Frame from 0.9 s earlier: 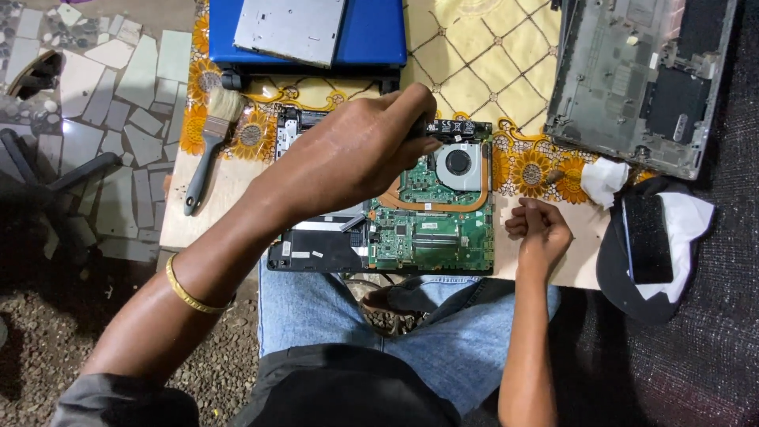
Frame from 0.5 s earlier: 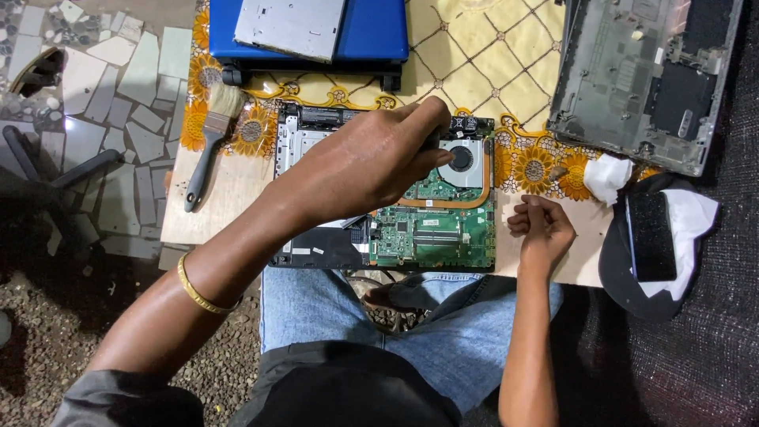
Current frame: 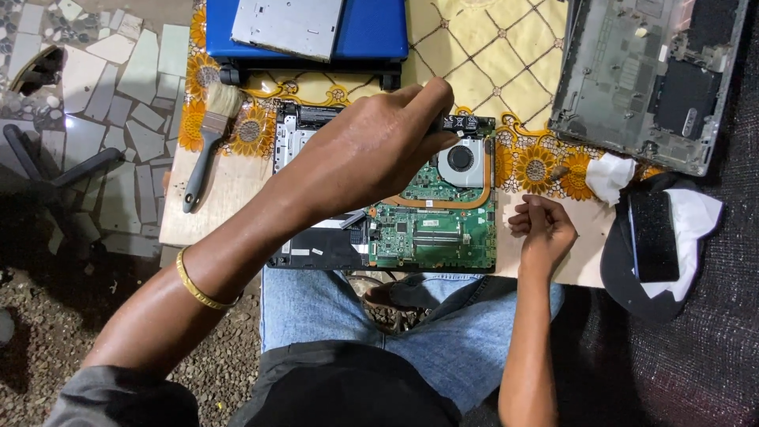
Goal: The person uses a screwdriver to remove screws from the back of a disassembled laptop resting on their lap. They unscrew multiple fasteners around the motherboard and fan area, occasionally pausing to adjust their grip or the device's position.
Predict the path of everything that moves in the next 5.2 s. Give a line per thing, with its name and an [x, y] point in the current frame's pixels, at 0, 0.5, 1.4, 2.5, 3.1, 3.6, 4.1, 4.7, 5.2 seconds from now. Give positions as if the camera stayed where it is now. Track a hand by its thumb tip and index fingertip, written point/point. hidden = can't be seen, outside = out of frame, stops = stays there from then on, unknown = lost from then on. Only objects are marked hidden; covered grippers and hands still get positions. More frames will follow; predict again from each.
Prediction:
dark-handled screwdriver: [434, 127] [444, 141] [481, 159] [477, 164] [463, 173] [457, 167] [462, 167] [472, 160] [475, 156]
left hand: [455, 144]/[434, 126] [463, 160]/[441, 142] [513, 184]/[459, 141] [503, 192]/[438, 153] [476, 224]/[493, 136] [466, 202]/[477, 121] [463, 191]/[474, 124] [480, 178]/[465, 127] [470, 166]/[466, 122]
right hand: [535, 200]/[526, 201] [535, 199]/[525, 200] [476, 201]/[511, 150] [458, 175]/[498, 148] [453, 201]/[516, 121] [454, 199]/[500, 116] [449, 202]/[504, 105] [437, 186]/[455, 161] [442, 172]/[459, 183]

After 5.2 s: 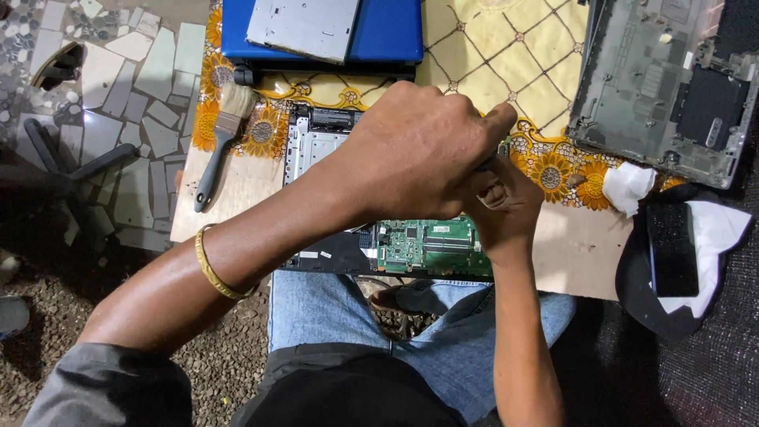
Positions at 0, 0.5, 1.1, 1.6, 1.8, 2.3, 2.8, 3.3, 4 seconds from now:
dark-handled screwdriver: [489, 163] [489, 162] [509, 153] [479, 131] [468, 134] [460, 140] [498, 164] [506, 167] hidden
left hand: [483, 173]/[481, 128] [487, 177]/[485, 124] [498, 159]/[499, 113] [496, 149]/[470, 100] [477, 155]/[457, 102] [477, 159]/[453, 135] [506, 185]/[502, 149] [510, 182]/[510, 147] [522, 174]/[524, 141]
right hand: [453, 178]/[471, 190] [451, 181]/[467, 179] [471, 218]/[500, 227] [506, 206]/[504, 206] [580, 193]/[554, 200] [549, 212]/[542, 213] stops

